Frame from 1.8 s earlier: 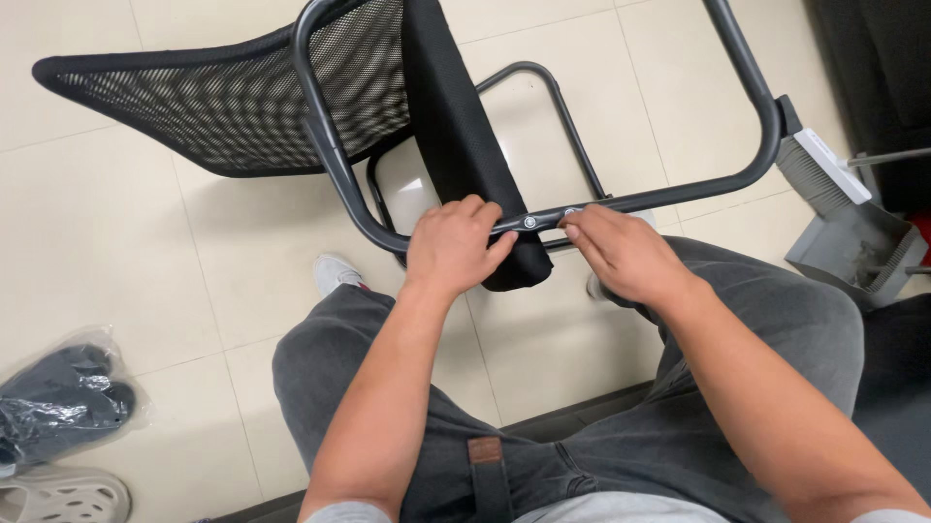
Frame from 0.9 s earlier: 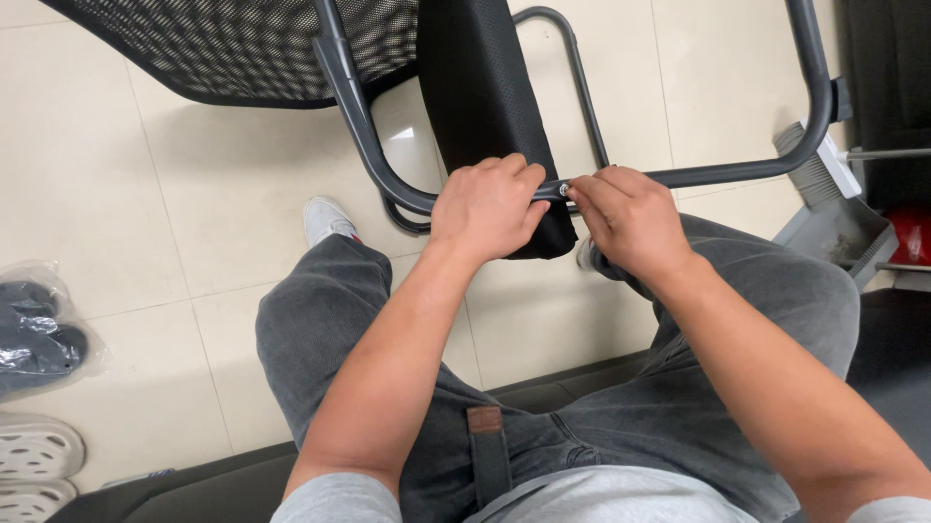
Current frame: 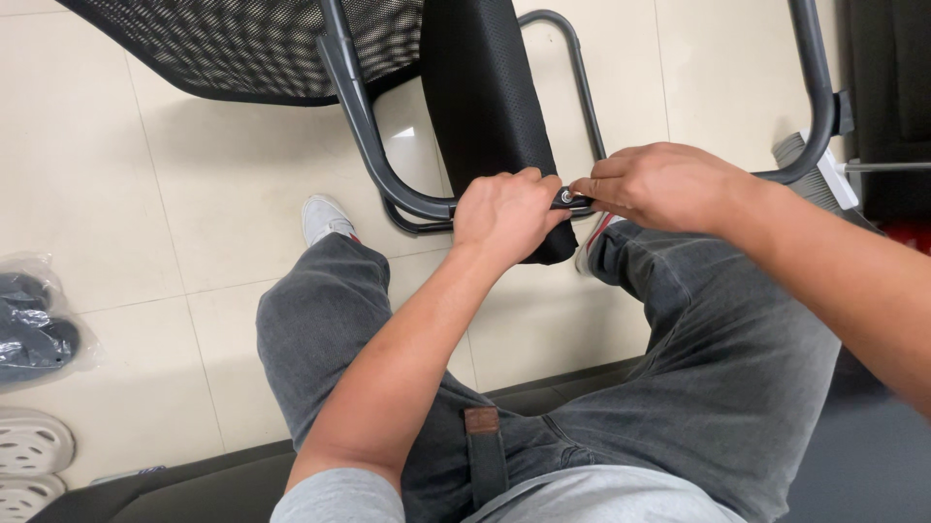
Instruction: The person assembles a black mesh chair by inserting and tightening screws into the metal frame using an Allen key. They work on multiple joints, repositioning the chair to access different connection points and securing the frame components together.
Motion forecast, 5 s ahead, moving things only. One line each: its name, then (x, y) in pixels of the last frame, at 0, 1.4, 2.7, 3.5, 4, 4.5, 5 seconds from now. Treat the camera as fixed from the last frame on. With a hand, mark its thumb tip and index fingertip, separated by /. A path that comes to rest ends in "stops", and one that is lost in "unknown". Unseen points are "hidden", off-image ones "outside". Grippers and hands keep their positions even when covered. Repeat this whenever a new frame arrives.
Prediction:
black mesh chair: (480, 99) (499, 91) (492, 95) (490, 93) (474, 85) (515, 76) (504, 76)
metal Allen key: (576, 195) (541, 201) (596, 202) (544, 179) (634, 244) (598, 278) (586, 283)
silver screw: (566, 195) hidden (581, 194) (592, 188) (600, 183) stops
left hand: (566, 217)/(543, 201) (510, 219)/(487, 211) (506, 220)/(489, 210) (532, 226)/(523, 196) (558, 200)/(550, 194) (555, 192)/(555, 179) (562, 195)/(549, 188)
right hand: (613, 206)/(574, 184) (569, 207)/(545, 197) (617, 235)/(592, 218) (571, 212)/(564, 199) (649, 217)/(636, 224) (583, 254)/(585, 267) (563, 262)/(571, 275)

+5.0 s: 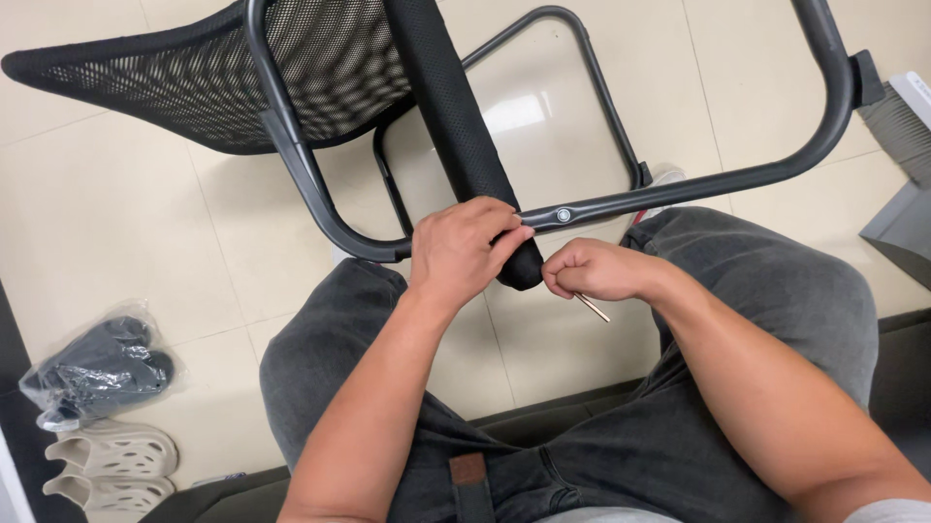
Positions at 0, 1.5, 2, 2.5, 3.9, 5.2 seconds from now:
black mesh chair: (451, 119) (448, 118) (447, 118) (447, 113) (438, 117) (433, 154)
metal Allen key: (589, 305) (591, 305) (590, 305) (593, 307) (593, 315) (876, 189)
left hand: (531, 227)/(517, 221) (532, 244)/(511, 198) (521, 230)/(516, 219) (515, 229)/(508, 224) (515, 224)/(502, 222) (909, 202)/(840, 224)
right hand: (564, 285)/(573, 298) (564, 286)/(574, 300) (564, 287)/(574, 301) (565, 289)/(577, 302) (565, 294)/(577, 309) (889, 163)/(899, 153)

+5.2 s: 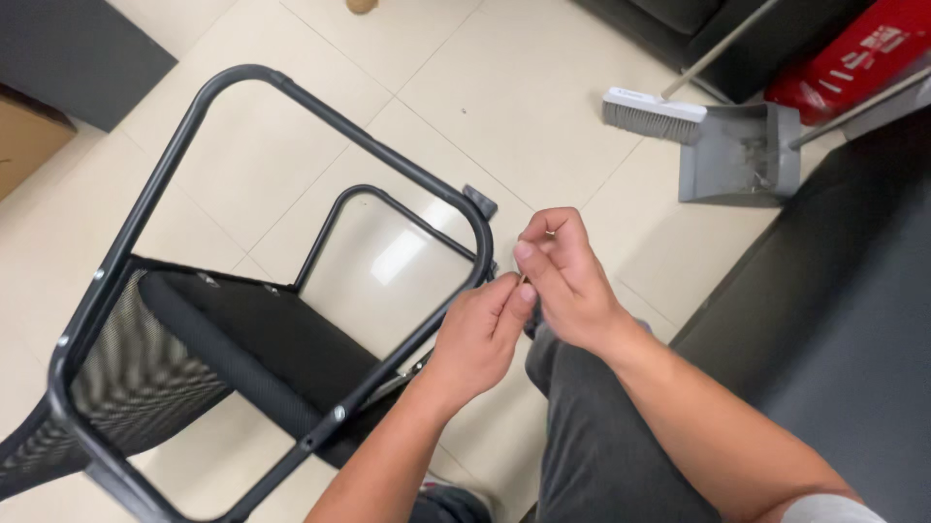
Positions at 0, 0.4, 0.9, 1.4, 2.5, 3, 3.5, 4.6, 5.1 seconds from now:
black mesh chair: (262, 349) (262, 349) (262, 349) (262, 349) (262, 349) (262, 349) (262, 349) (290, 284) (269, 288)
metal Allen key: (524, 276) (437, 146) (360, 129) (326, 104) (286, 32) (441, 139) (375, 334) (399, 343) (383, 344)
silver screw: (339, 413) (339, 413) (339, 413) (339, 413) (339, 413) (339, 413) (339, 413) (339, 413) (380, 347)
silver screw: hidden hidden (377, 142) (352, 101) (330, 27) hidden hidden hidden hidden
small metal nut: hidden hidden hidden (371, 84) (350, 9) hidden hidden hidden hidden
left hand: (534, 288)/(522, 308) (430, 153)/(447, 197) (353, 130)/(381, 127) (329, 115)/(344, 95) (293, 47)/(310, 18) (423, 142)/(447, 196) (361, 353)/(383, 382) (374, 383)/(352, 362) (387, 368)/(372, 355)
right hand: (524, 251)/(530, 238) (508, 113)/(491, 130) (467, 100)/(471, 107) (405, 101)/(405, 94) (365, 21)/(358, 6) (427, 74)/(375, 59) (390, 340)/(384, 342) (399, 351)/(406, 339) (390, 357)/(394, 349)

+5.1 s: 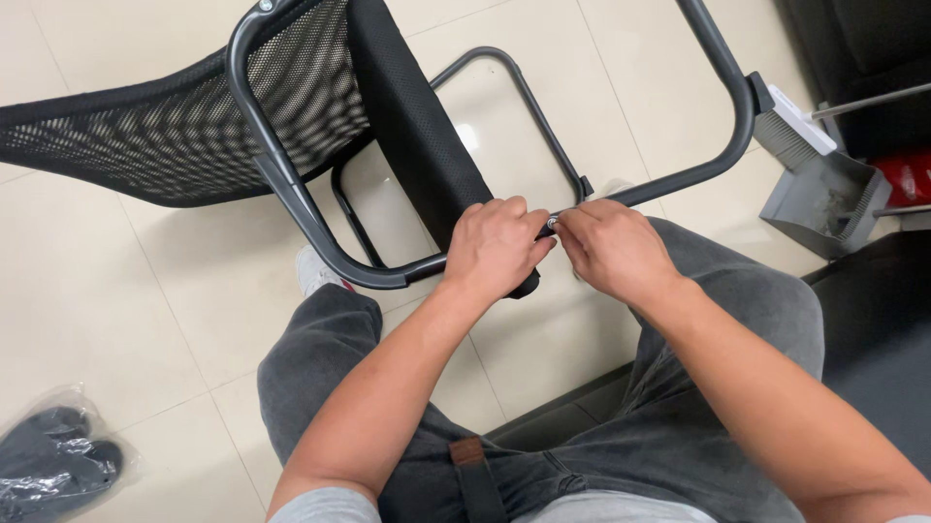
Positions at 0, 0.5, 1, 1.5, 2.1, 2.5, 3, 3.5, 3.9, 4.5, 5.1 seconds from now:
black mesh chair: (415, 138) (428, 151) (428, 145) (420, 142) (421, 148) (416, 148) (412, 152) (421, 160) stops
metal Allen key: (557, 221) (566, 228) (552, 217) (558, 212) (560, 208) (554, 205) (558, 188) (565, 181) (566, 169) (552, 181) (554, 182)
silver screw: (553, 222) (557, 227) (541, 216) (547, 216) (548, 218) (547, 214) (542, 209) (554, 197) (555, 194) (545, 205) (541, 202)
left hand: (548, 245)/(537, 229) (585, 265)/(568, 268) (514, 208)/(557, 209) (523, 207)/(557, 229) (525, 205)/(563, 218) (524, 201)/(563, 221) (518, 200)/(564, 213) (529, 196)/(570, 227) (552, 202)/(562, 206) (542, 199)/(556, 214) (540, 194)/(550, 211)
right hand: (561, 234)/(564, 229) (579, 250)/(563, 217) (576, 248)/(559, 221) (585, 241)/(565, 214) (588, 230)/(589, 214) (606, 204)/(588, 202) (570, 186)/(575, 166) (567, 169)/(576, 134) (558, 167)/(563, 142) (546, 174)/(554, 162) (557, 189)/(556, 159)

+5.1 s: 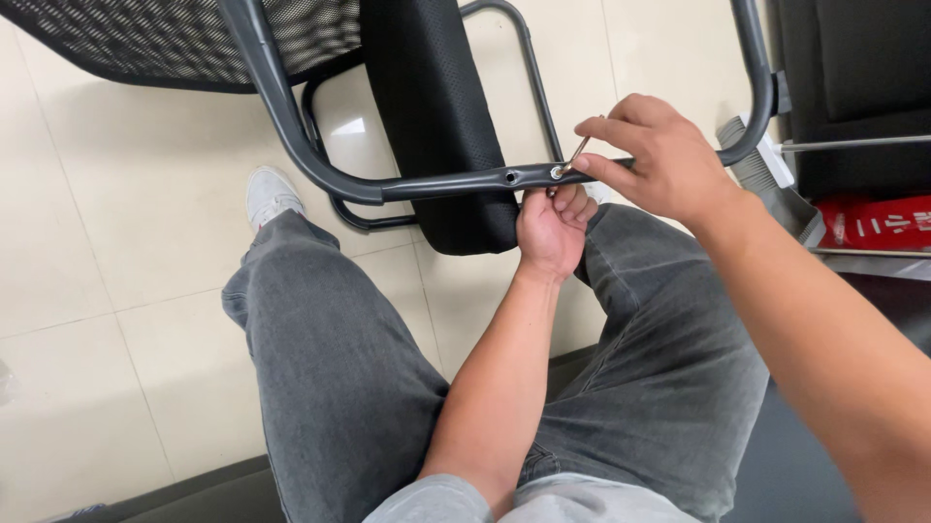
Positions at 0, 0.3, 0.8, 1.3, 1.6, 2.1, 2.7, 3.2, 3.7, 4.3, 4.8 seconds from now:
black mesh chair: (431, 94) (431, 94) (431, 94) (431, 94) (431, 94) (433, 83) (429, 90) (430, 98) (428, 103) (424, 104) (429, 69)
metal Allen key: (576, 153) (577, 156) (572, 173) (560, 176) (584, 179) (561, 166) (578, 141) (569, 154) (535, 141) (523, 155) (504, 144)
left hand: (548, 169)/(556, 188) (549, 169)/(563, 187) (550, 169)/(560, 192) (546, 171)/(564, 188) (542, 176)/(566, 186) (522, 172)/(555, 197) (523, 164)/(558, 191) (529, 167)/(565, 189) (514, 165)/(556, 196) stops
right hand: (578, 160)/(583, 129) (576, 169)/(586, 139) (578, 173)/(619, 173) (566, 175)/(581, 181) (592, 207)/(583, 176) (606, 161)/(584, 160) (564, 126)/(587, 110) (557, 147)/(586, 132) (548, 167)/(526, 106) (546, 181)/(545, 159) (531, 161)/(521, 146)

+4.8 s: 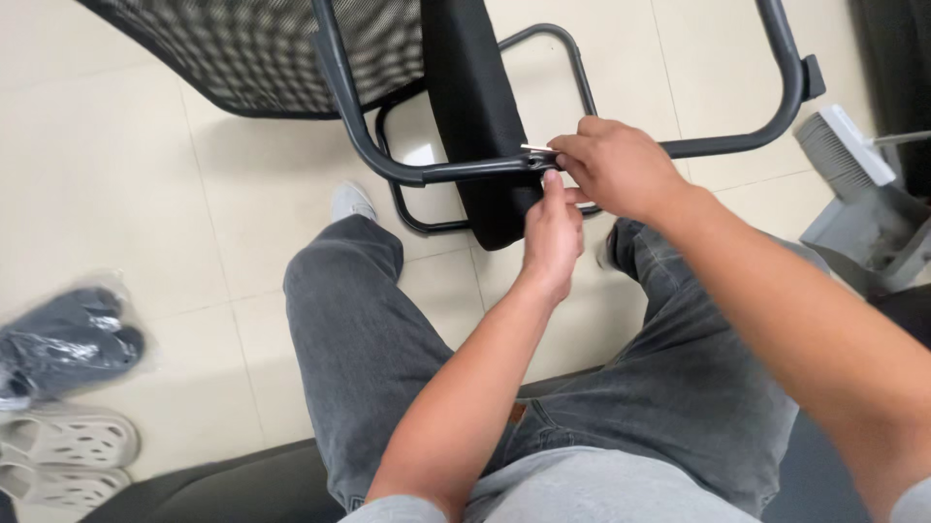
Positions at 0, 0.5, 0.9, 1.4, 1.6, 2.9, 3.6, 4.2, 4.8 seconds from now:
black mesh chair: (473, 99) (473, 99) (471, 69) (471, 70) (469, 73) (474, 80) (481, 83) (495, 90) (469, 91)
metal Allen key: (540, 148) (539, 162) (537, 162) (535, 163) (543, 170) (548, 175) (545, 178) (543, 179) (535, 164)
left hand: (545, 165)/(591, 191) (545, 164)/(532, 162) (542, 167)/(526, 164) (539, 168)/(526, 161) (539, 173)/(526, 167) (541, 177)/(510, 185) (541, 166)/(508, 212) (532, 159)/(527, 190) (547, 155)/(527, 190)
right hand: (566, 163)/(557, 149) (584, 186)/(569, 198) (551, 167)/(553, 202) (531, 168)/(544, 197) (535, 171)/(548, 197) (540, 179)/(552, 201) (546, 175)/(557, 198) (535, 181)/(547, 204) (539, 178)/(554, 201)

